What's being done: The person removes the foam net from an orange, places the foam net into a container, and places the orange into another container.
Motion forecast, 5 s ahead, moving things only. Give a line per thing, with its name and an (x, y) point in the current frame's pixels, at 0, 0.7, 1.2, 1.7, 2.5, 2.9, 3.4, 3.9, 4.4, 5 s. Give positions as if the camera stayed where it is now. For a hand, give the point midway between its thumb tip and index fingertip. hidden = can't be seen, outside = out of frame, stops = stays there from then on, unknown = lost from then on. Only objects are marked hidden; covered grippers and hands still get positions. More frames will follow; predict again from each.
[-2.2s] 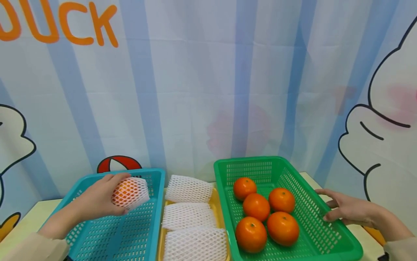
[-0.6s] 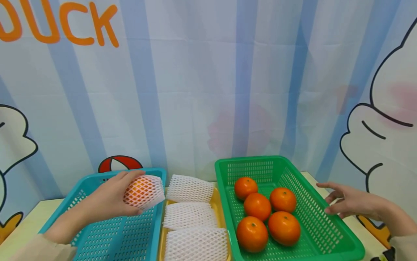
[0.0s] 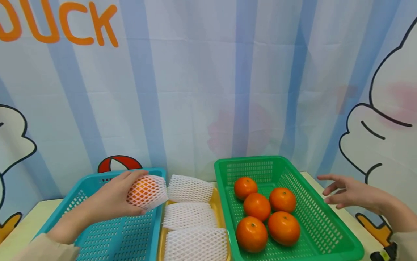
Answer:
white foam net: (149, 192) (157, 191) (164, 191) (170, 190) (175, 189) (179, 190) (183, 193) (189, 193) (194, 193) (200, 192)
orange: (141, 191) (150, 191) (158, 190) (164, 189) (170, 189) (174, 190) (178, 193) (184, 193) (189, 192) (194, 192)
left hand: (154, 187) (162, 186) (169, 185) (172, 185) (177, 185) (181, 186) (185, 188) (189, 188) (194, 188) (199, 188)
right hand: (311, 184) (305, 179) (297, 176) (288, 175) (267, 174) (258, 173) (247, 175) (233, 177) (222, 181) (216, 185)

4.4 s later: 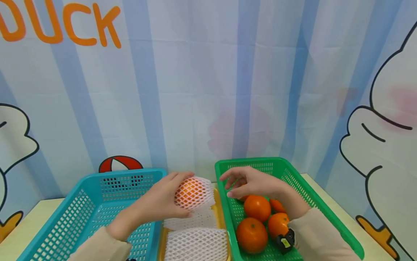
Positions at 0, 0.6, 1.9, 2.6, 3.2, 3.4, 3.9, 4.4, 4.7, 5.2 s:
white foam net: (195, 194) (201, 193) (204, 184) (203, 176) (200, 179) (196, 181) (194, 205) (194, 213) (195, 217) (194, 213)
orange: (190, 193) (195, 193) (202, 182) (211, 174) (220, 178) (225, 177) (242, 178) (259, 181) (263, 184) (261, 186)
left hand: (195, 189) (200, 189) (207, 180) (204, 175) (192, 178) (189, 178) (186, 194) (189, 207) (192, 213) (192, 203)
right hand: (223, 182) (216, 186) (206, 176) (210, 168) (217, 170) (220, 170) (235, 170) (250, 174) (253, 176) (251, 179)

